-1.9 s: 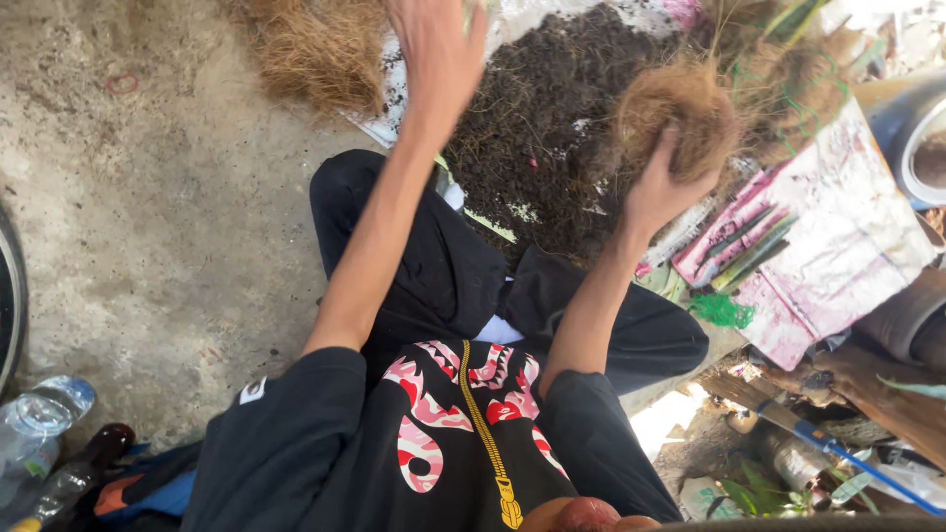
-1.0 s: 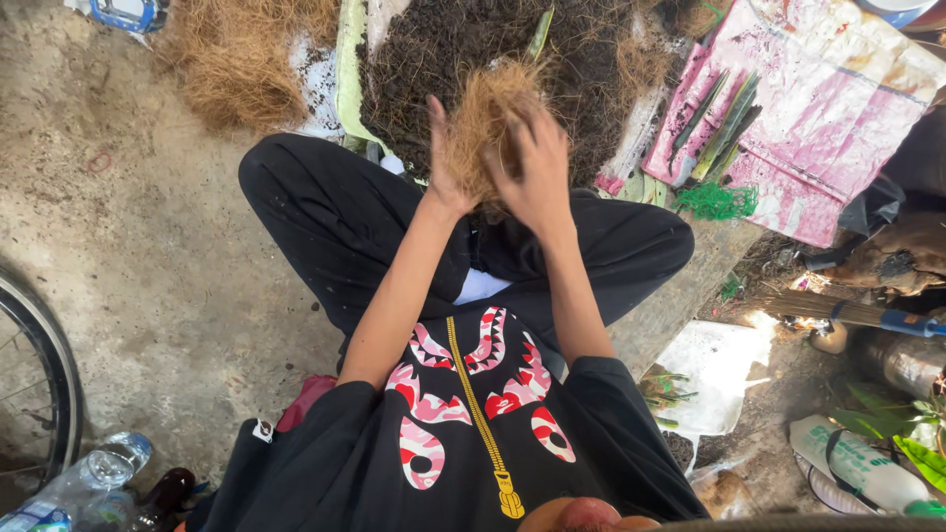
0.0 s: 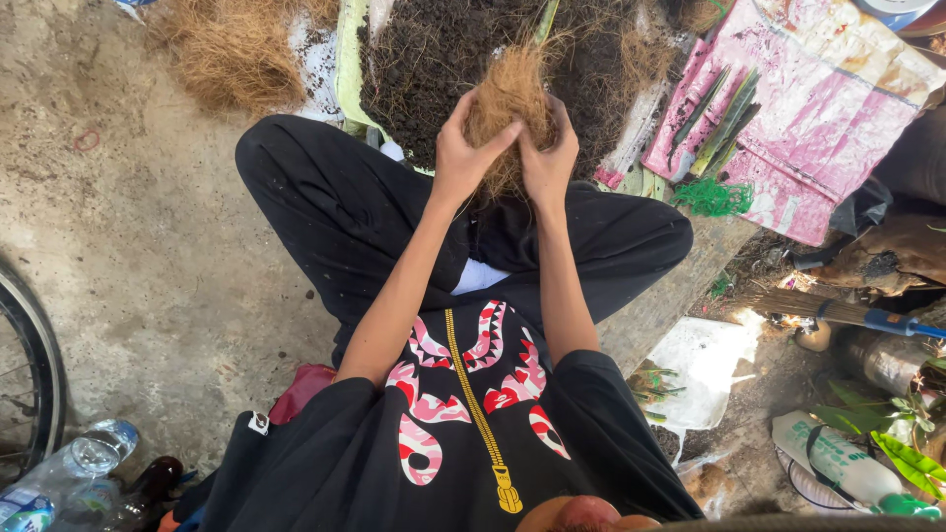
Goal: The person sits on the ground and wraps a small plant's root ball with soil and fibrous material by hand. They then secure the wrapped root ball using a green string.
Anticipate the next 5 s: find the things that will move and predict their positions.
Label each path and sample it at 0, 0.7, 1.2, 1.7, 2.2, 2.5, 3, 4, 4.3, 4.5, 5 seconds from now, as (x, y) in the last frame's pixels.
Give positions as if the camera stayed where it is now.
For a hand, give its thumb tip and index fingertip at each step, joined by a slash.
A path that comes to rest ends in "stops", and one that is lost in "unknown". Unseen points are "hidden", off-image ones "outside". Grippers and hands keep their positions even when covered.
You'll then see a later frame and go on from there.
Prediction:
large bunch of brown coconut fiber: (510, 111) (507, 121) (487, 89) (442, 94) (419, 86) (457, 103) (495, 133) (524, 153) (534, 151) (511, 135) (531, 150)
small snake plant with soil root ball: (542, 30) (542, 30) (542, 30) (542, 30) (536, 51) (501, 49) (503, 86) (535, 127) (522, 129) (510, 118) (536, 130)
left hand: (493, 117)/(488, 92) (426, 101)/(477, 83) (437, 96)/(489, 77) (383, 91)/(429, 60) (357, 84)/(407, 46) (407, 89)/(462, 60) (459, 95)/(513, 82) (531, 155)/(530, 89) (532, 133)/(533, 108) (505, 116)/(513, 103) (508, 126)/(514, 85)
right hand: (520, 120)/(546, 94) (536, 116)/(568, 95) (477, 140)/(485, 87) (579, 78)/(591, 67) (516, 81)/(561, 58) (492, 115)/(539, 47) (490, 183)/(517, 150) (563, 114)/(573, 85) (590, 127)/(595, 116) (522, 171)/(545, 133) (571, 150)/(585, 115)

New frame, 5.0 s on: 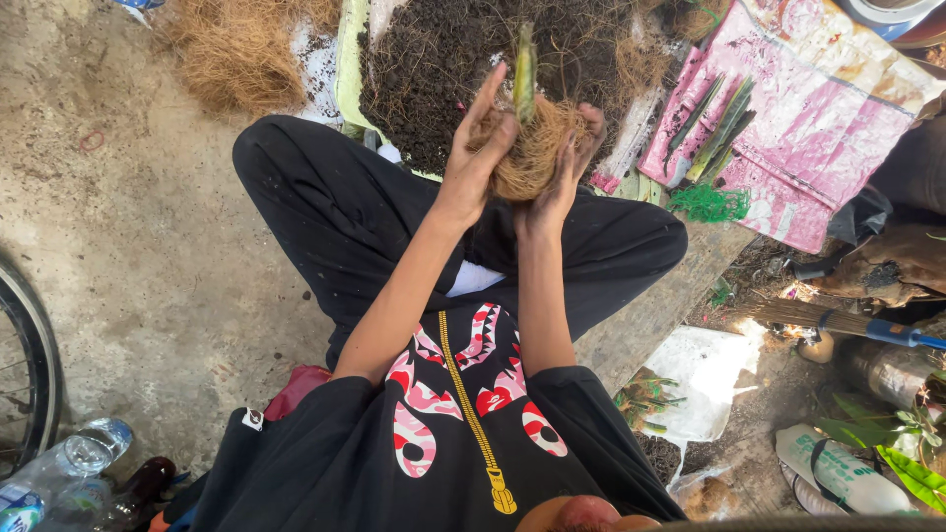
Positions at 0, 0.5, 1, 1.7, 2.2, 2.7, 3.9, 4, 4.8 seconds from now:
large bunch of brown coconut fiber: (528, 151) (515, 152) (514, 171) (513, 167) (502, 154) (487, 149) (512, 142) (525, 155) (516, 136)
small snake plant with soil root ball: (525, 121) (503, 116) (505, 126) (493, 148) (482, 138) (464, 130) (500, 130) (507, 137) (486, 123)
left hand: (504, 126)/(512, 90) (499, 111)/(506, 93) (515, 133)/(519, 107) (501, 147)/(512, 122) (470, 114)/(476, 111) (445, 109)/(460, 115) (519, 157)/(515, 119) (538, 169)/(529, 119) (508, 140)/(496, 99)
right hand: (567, 150)/(581, 118) (540, 172)/(542, 126) (566, 153)/(542, 126) (548, 173)/(553, 147) (541, 159)/(550, 154) (471, 200)/(474, 173) (540, 169)/(539, 148) (570, 151)/(549, 129) (530, 177)/(557, 126)

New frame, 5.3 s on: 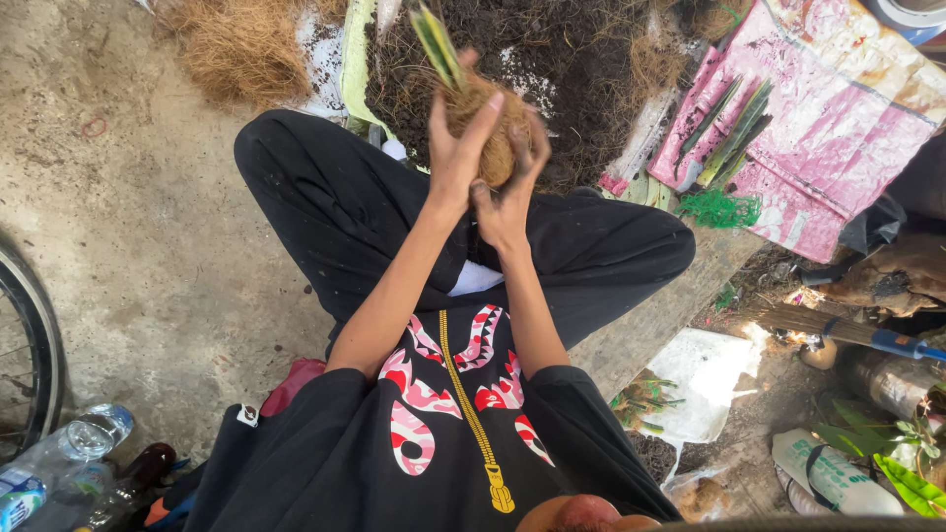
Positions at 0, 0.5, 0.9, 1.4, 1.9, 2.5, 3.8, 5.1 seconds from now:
large bunch of brown coconut fiber: (492, 133) (503, 145) (500, 137) (489, 132) (513, 140) (239, 66) (286, 63) (504, 122)
small snake plant with soil root ball: (475, 106) (492, 114) (474, 111) (460, 111) (484, 127) (219, 51) (268, 50) (479, 106)
small tuft of brown coconut fiber: hidden hidden hidden hidden hidden hidden (395, 57) (523, 120)
left hand: (498, 109)/(487, 74) (515, 132)/(516, 101) (482, 101)/(483, 85) (471, 89)/(481, 80) (508, 118)/(510, 97) (231, 39)/(195, 22) (274, 44)/(249, 28) (520, 135)/(489, 64)
right hand: (489, 169)/(538, 126) (554, 137)/(516, 117) (502, 162)/(544, 118) (518, 179)/(523, 125) (554, 145)/(533, 121) (377, 69)/(379, 49) (432, 55)/(438, 50) (503, 166)/(543, 117)

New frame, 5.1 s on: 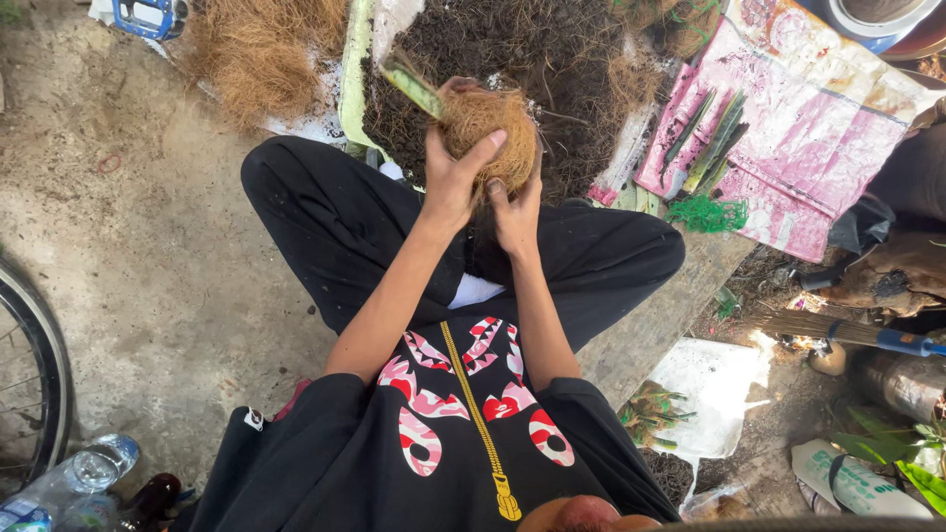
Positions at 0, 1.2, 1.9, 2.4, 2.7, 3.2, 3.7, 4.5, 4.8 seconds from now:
large bunch of brown coconut fiber: (489, 136) (502, 155) (501, 154) (493, 162) (510, 195) (495, 177) (485, 157) (493, 163) (504, 172)
small snake plant with soil root ball: (466, 123) (474, 144) (496, 134) (491, 140) (512, 169) (475, 149) (461, 142) (467, 150) (495, 154)
left hand: (502, 142)/(471, 84) (474, 118)/(489, 115) (527, 158)/(524, 123) (514, 159)/(510, 139) (530, 211)/(524, 171) (484, 158)/(497, 122) (447, 121)/(474, 116) (497, 152)/(485, 131) (526, 186)/(517, 136)
right hand: (491, 177)/(525, 133) (514, 211)/(539, 135) (549, 146)/(527, 125) (518, 156)/(504, 110) (556, 109)/(527, 85) (530, 159)/(520, 139) (482, 244)/(548, 196) (517, 175)/(526, 136) (544, 152)/(531, 121)

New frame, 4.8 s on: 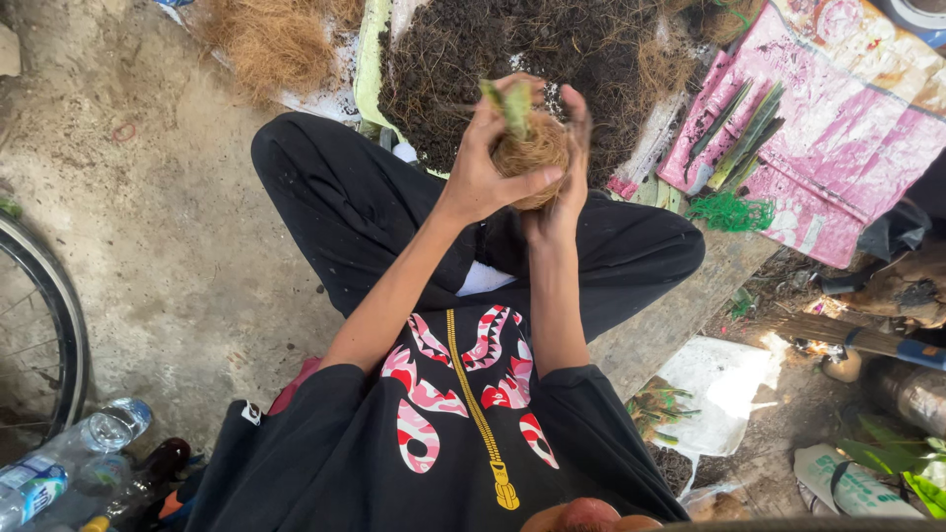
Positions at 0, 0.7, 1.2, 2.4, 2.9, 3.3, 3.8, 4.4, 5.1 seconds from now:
large bunch of brown coconut fiber: (531, 157) (512, 145) (536, 171) (504, 163) (509, 144) (524, 160) (488, 151) (535, 166) (524, 161)
small snake plant with soil root ball: (522, 136) (488, 113) (536, 151) (483, 129) (478, 126) (497, 146) (460, 130) (521, 146) (499, 144)
left hand: (554, 173)/(548, 118) (512, 120)/(505, 101) (556, 169)/(559, 129) (505, 123)/(504, 114) (483, 107)/(486, 95) (539, 145)/(544, 115) (470, 106)/(481, 96) (547, 153)/(548, 129) (517, 140)/(517, 107)
right hand: (575, 137)/(563, 101) (495, 207)/(533, 156) (577, 155)/(545, 126) (553, 174)/(533, 146) (478, 205)/(499, 151) (565, 151)/(551, 120) (515, 186)/(527, 118) (582, 151)/(555, 124) (500, 202)/(535, 152)

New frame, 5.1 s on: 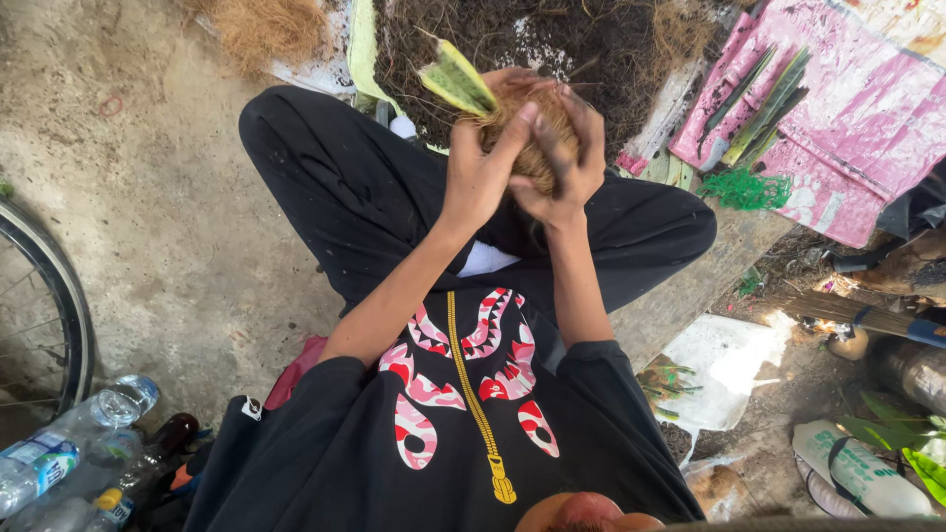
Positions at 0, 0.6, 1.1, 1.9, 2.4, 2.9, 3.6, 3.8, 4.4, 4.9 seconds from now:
large bunch of brown coconut fiber: (529, 136) (517, 151) (544, 138) (539, 136) (518, 124) (545, 118) (521, 134) (513, 134) (503, 155) (506, 160)
small snake plant with soil root ball: (503, 118) (496, 118) (521, 122) (521, 106) (494, 94) (532, 89) (502, 121) (497, 122) (486, 144) (480, 134)
left hand: (522, 113)/(521, 76) (521, 115)/(521, 98) (549, 131)/(555, 86) (546, 106)/(554, 88) (504, 79)/(509, 66) (570, 164)/(539, 58) (549, 151)/(526, 111) (548, 155)/(526, 118) (523, 165)/(524, 140) (486, 123)/(488, 106)
right hand: (503, 181)/(541, 127) (593, 139)/(582, 75) (584, 133)/(566, 93) (573, 131)/(563, 107) (519, 168)/(556, 108) (588, 152)/(589, 112) (537, 156)/(549, 87) (540, 153)/(532, 101) (543, 116)/(560, 79) (473, 221)/(486, 189)

